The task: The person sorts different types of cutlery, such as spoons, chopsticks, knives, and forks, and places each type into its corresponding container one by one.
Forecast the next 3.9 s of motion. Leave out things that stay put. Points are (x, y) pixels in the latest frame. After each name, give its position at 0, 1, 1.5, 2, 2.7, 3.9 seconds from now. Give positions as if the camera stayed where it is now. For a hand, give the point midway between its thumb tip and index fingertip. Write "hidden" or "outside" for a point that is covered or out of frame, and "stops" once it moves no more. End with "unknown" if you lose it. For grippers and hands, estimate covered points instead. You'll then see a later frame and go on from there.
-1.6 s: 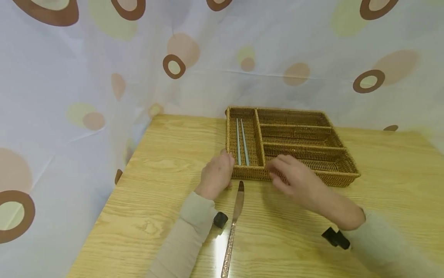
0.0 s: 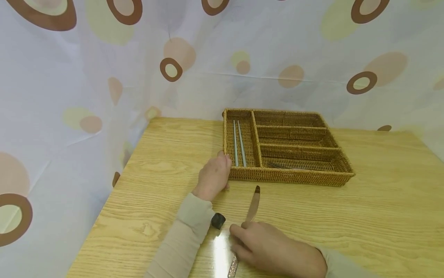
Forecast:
metal table knife: (246, 228) (288, 231) (305, 230) (308, 199) (300, 147) (298, 145)
right hand: (240, 240) (299, 239) (314, 236) (320, 207) (309, 155) (303, 141)

